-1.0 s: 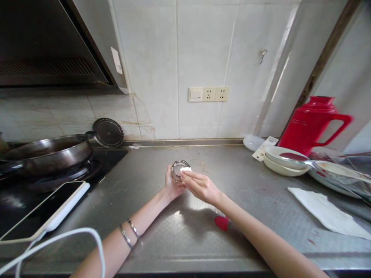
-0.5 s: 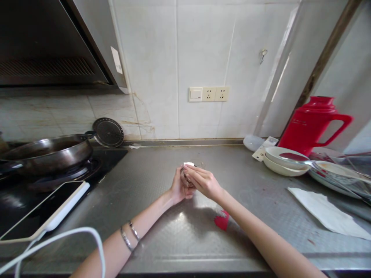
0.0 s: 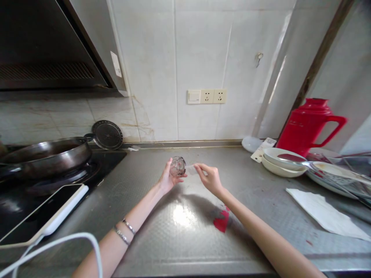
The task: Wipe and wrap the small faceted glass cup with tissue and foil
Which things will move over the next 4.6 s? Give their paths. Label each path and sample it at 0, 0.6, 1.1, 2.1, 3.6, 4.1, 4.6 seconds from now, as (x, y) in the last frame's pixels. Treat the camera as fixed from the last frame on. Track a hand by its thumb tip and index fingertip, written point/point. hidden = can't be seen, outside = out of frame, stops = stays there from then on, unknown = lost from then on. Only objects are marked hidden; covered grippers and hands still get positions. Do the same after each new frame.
small faceted glass cup: (178, 166) (187, 171) (193, 177) (190, 175) (198, 173) (193, 176) (189, 174)
small folded white tissue: (192, 168) (199, 166) (198, 166) hidden (202, 164) (198, 167) hidden
left hand: (173, 159)/(182, 164) (193, 182)/(184, 161) (198, 190)/(192, 169) (196, 184)/(187, 169) (198, 183)/(192, 166) (201, 188)/(191, 169) (197, 184)/(183, 166)
right hand: (196, 168)/(192, 170) (201, 161)/(200, 168) (201, 160)/(195, 160) (196, 164)/(187, 167) (203, 159)/(196, 163) (199, 161)/(190, 168) unknown

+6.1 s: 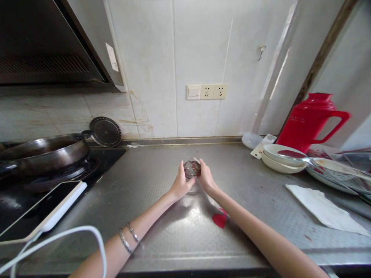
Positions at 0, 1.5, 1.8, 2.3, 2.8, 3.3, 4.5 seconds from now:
small faceted glass cup: (192, 169) (187, 168) (195, 166) (192, 174) (185, 168) (196, 170) (181, 165)
left hand: (197, 178)/(185, 160) (195, 177)/(182, 162) (195, 177)/(188, 161) (199, 186)/(192, 166) (194, 176)/(181, 163) (198, 182)/(191, 162) (189, 171)/(178, 161)

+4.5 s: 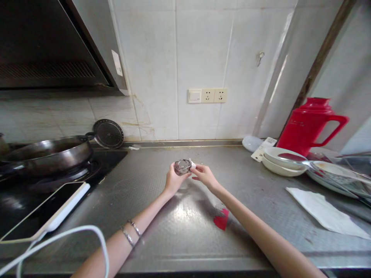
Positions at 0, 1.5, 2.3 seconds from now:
small faceted glass cup: (183, 167) (190, 175) (195, 174)
small folded white tissue: (192, 165) (202, 173) (205, 171)
left hand: (190, 173)/(179, 163) (194, 186)/(189, 169) (197, 189)/(193, 165)
right hand: (189, 168)/(187, 168) (199, 183)/(193, 169) (200, 187)/(194, 170)

